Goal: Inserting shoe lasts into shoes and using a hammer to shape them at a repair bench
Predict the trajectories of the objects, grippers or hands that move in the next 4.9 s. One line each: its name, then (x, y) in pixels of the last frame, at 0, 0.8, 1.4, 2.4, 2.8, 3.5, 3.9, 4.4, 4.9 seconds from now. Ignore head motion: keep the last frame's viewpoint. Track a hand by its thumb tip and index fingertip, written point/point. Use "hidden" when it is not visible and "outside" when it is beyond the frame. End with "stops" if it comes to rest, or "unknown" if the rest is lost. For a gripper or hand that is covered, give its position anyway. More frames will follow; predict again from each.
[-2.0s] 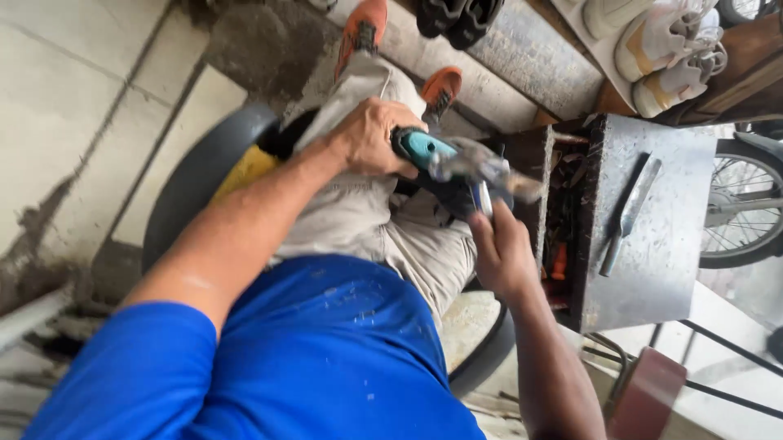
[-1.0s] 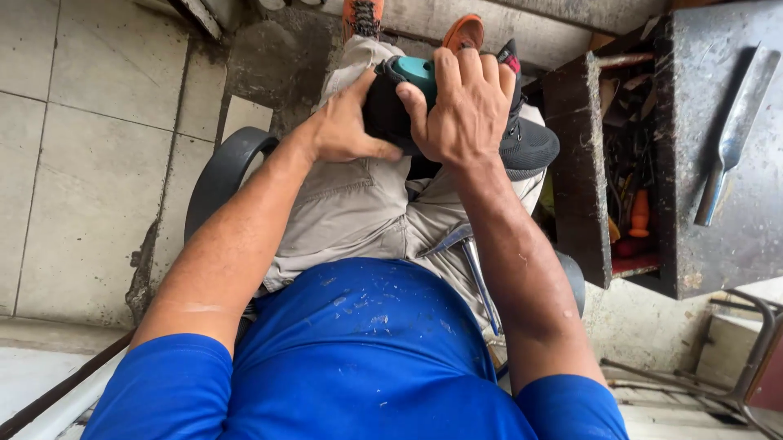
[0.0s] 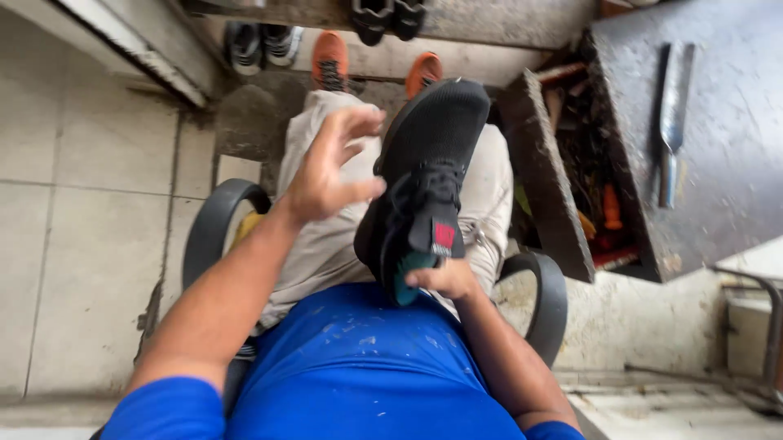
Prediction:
black sneaker: (426, 177) (361, 203) (380, 189) (418, 161) (412, 168) (402, 171) (418, 170) (425, 172) (416, 160)
teal shoe last: (414, 271) (395, 306) (432, 226) (457, 141) (446, 148) (388, 156) (403, 156) (409, 155) (405, 139)
metal cobbler's hammer: (454, 272) (454, 272) (454, 272) (454, 272) (454, 272) (454, 262) (523, 248) (491, 149) (506, 212)
left hand: (382, 197)/(372, 119) (354, 180)/(372, 106) (311, 77)/(358, 91) (385, 150)/(422, 147) (383, 153)/(420, 153) (346, 206)/(342, 143) (380, 196)/(375, 143) (380, 193)/(378, 141) (378, 182)/(371, 135)
right hand: (404, 265)/(413, 244) (371, 313)/(402, 208) (406, 255)/(411, 224) (399, 236)/(456, 125) (404, 194)/(433, 164) (445, 284)/(459, 263) (536, 280)/(524, 261) (497, 198)/(503, 210) (488, 252)/(495, 251)

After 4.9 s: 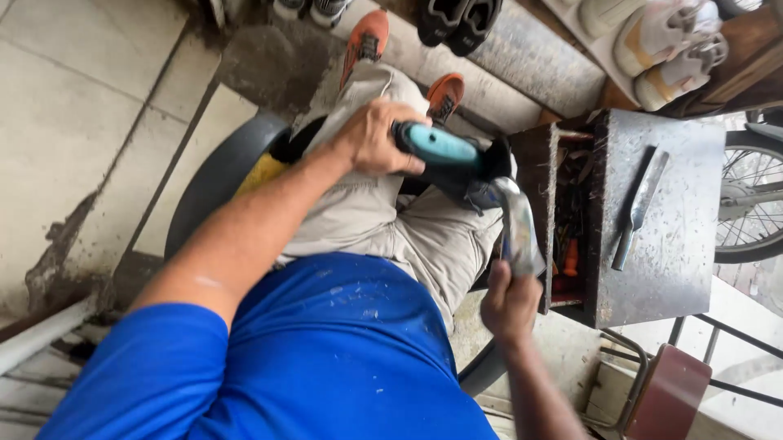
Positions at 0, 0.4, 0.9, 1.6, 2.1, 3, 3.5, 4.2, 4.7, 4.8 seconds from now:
black sneaker: (456, 169) (461, 141) (490, 181) outside outside outside outside hidden hidden hidden
teal shoe last: (440, 147) (452, 98) (467, 239) outside outside hidden hidden hidden hidden hidden
metal cobbler's hammer: (516, 238) (450, 284) stops
grey knit sneaker: hidden hidden hidden outside outside outside outside (376, 137) (389, 132) (390, 129)
teal shoe last: hidden hidden hidden outside outside (677, 261) (646, 271) stops
left hand: (420, 176)/(428, 132) (457, 97)/(424, 105) (498, 268)/(496, 226) (390, 191)/(392, 155) (402, 172)/(390, 152) outside (685, 90)/(710, 32) (362, 174)/(347, 148) (352, 145)/(362, 147) (358, 146)/(363, 147)
right hand: (498, 268)/(500, 269) (445, 293)/(457, 269) (493, 216)/(473, 197) outside outside (720, 279)/(724, 288) (666, 213)/(695, 207) (385, 188)/(398, 143) (366, 174)/(390, 176) (356, 172)/(385, 161)

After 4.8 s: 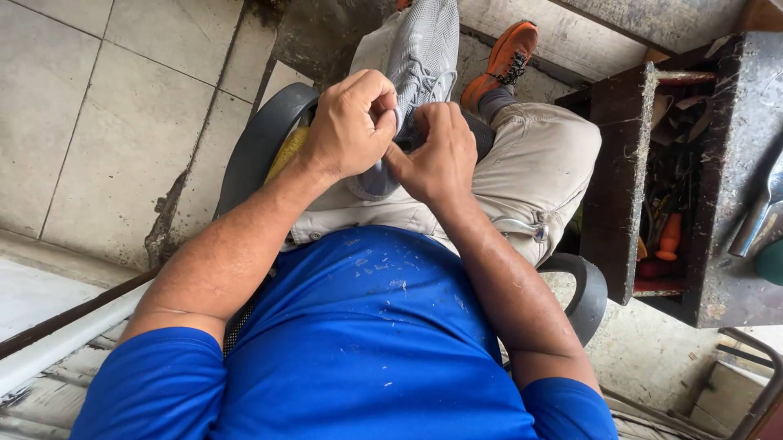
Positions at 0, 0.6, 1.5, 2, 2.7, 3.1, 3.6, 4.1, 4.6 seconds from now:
grey knit sneaker: (416, 88) (407, 89) (423, 79) (440, 71) (434, 81) (431, 63) (425, 46) (441, 90) (466, 161)
teal shoe last: (771, 263) (771, 263) (771, 263) (771, 263) (759, 263) (461, 229) (438, 170) (490, 175) (496, 250)
left hand: (379, 111)/(383, 111) (369, 135)/(390, 110) (389, 93)/(421, 54) (395, 119)/(427, 90) (405, 115)/(430, 87) (391, 119)/(425, 89) (410, 115)/(450, 99) (389, 44)/(376, 0) (446, 97)/(473, 72)
right hand: (384, 139)/(416, 126) (436, 86)/(442, 94) (463, 154)/(445, 142) outside outside (528, 268)/(515, 256) (430, 198)/(465, 181) (501, 194)/(505, 158) (503, 259)/(524, 228)

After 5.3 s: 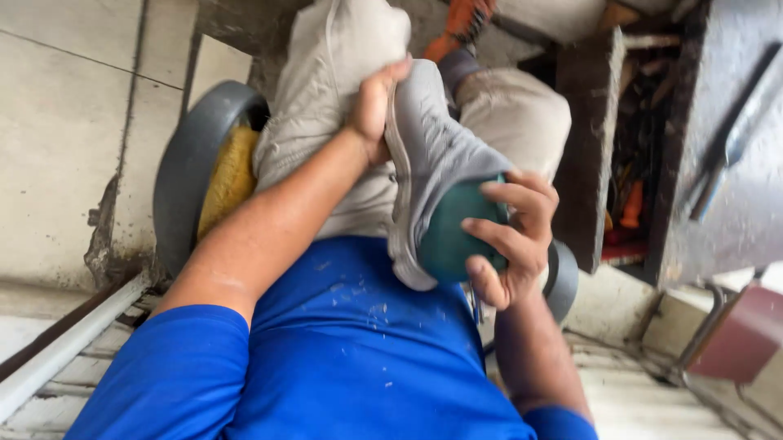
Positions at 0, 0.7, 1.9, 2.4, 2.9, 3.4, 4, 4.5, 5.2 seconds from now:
grey knit sneaker: (434, 165) (457, 162) (484, 136) (471, 152) (509, 169) (503, 167) (490, 144) (509, 154) (500, 150)
teal shoe last: (462, 230) (536, 186) (536, 169) (520, 204) (571, 212) (560, 190) (557, 163) (574, 174) (551, 153)
long metal shoehorn: (739, 134) (739, 134) (754, 103) outside (664, 266) (628, 233) (668, 241) (683, 261) (565, 194)
left hand: (405, 65)/(429, 81) (457, 172)/(461, 119) (479, 160)/(474, 105) (467, 198)/(441, 169) (497, 187)/(472, 173) (494, 181)/(473, 160) (488, 155)/(460, 139) (508, 165)/(473, 144) (495, 154)/(502, 114)
right hand: (473, 267)/(464, 224) (578, 145)/(552, 157) (709, 126)/(730, 127) (767, 163)/outside (669, 283)/(678, 255) (670, 238)/(654, 228) (602, 210)/(615, 177) (600, 192)/(617, 229) (582, 167)/(583, 197)

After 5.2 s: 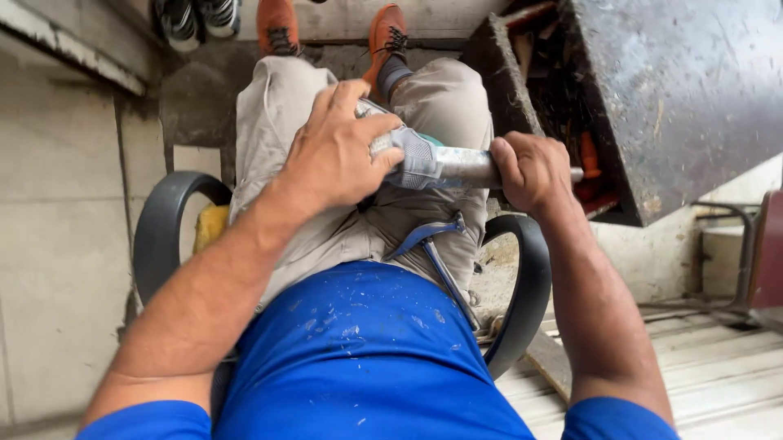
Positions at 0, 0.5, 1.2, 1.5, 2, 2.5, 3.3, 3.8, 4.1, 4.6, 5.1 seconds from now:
metal cobbler's hammer: (437, 259) (437, 259) (437, 259) (437, 259) (427, 240) (671, 306) (429, 213) (428, 257) stops
grey knit sneaker: (406, 153) (431, 153) (397, 118) (362, 114) (369, 132) (364, 137) (355, 125) (424, 125) (462, 163) (458, 158) (416, 165)
teal shoe last: (431, 141) (421, 129) (408, 113) (322, 84) (340, 129) (353, 129) (334, 113) (422, 55) (416, 83) (408, 120) (401, 149)
long metal shoehorn: (492, 170) (497, 166) (659, 123) (661, 133) stops
left hand: (400, 157)/(397, 124) (418, 190)/(439, 132) (388, 143)/(386, 105) (318, 130)/(293, 66) (333, 183)/(300, 107) (341, 179)/(311, 110) (321, 145)/(301, 129) (429, 91)/(396, 103) (486, 145)/(511, 94) (498, 72)/(452, 107) (387, 115)/(426, 133)
right hand: (497, 142)/(515, 167) (506, 144)/(510, 166) (678, 125)/(670, 158) (650, 116)/(699, 108) (434, 262)/(442, 243) outside/(738, 279) (446, 233)/(449, 215) (384, 165)/(463, 141) (424, 206)/(511, 165) (404, 199)/(502, 166) (370, 231)/(429, 219)

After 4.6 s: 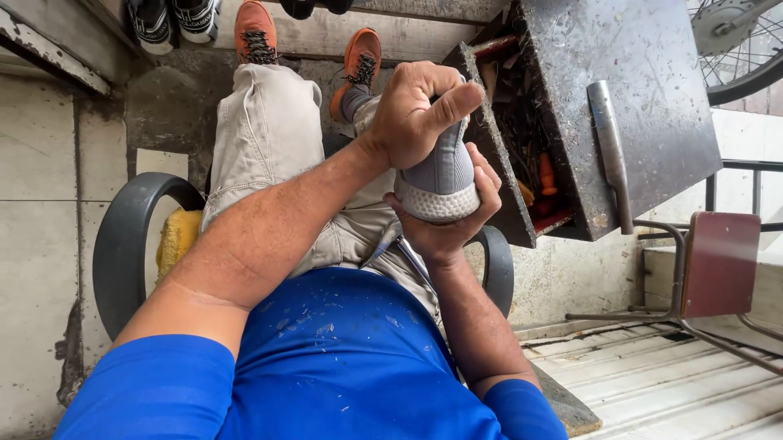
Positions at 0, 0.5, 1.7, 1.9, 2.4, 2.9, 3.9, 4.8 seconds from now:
metal cobbler's hammer: (405, 252) (405, 252) (405, 252) (405, 252) (409, 248) (411, 245) (385, 162) hidden
grey knit sneaker: (440, 165) (397, 173) (320, 220) (328, 210) (402, 164) (363, 146) (375, 141) (370, 137)
teal shoe last: (392, 130) (384, 158) (322, 336) (345, 315) (413, 215) (336, 146) (332, 144) (315, 149)
left hand: (479, 89)/(435, 119) (371, 125)/(405, 144) (287, 189)/(325, 107) (322, 166)/(339, 88) (377, 259)/(378, 201) (329, 196)/(305, 123) (333, 176)/(317, 129) (314, 179)/(315, 118)
right hand: (388, 202)/(479, 174) (352, 235)/(410, 223) (342, 345)/(387, 223) (342, 338)/(387, 212) (400, 230)/(396, 187) (414, 270)/(426, 260) (397, 195)/(421, 194) (607, 65)/(630, 49)

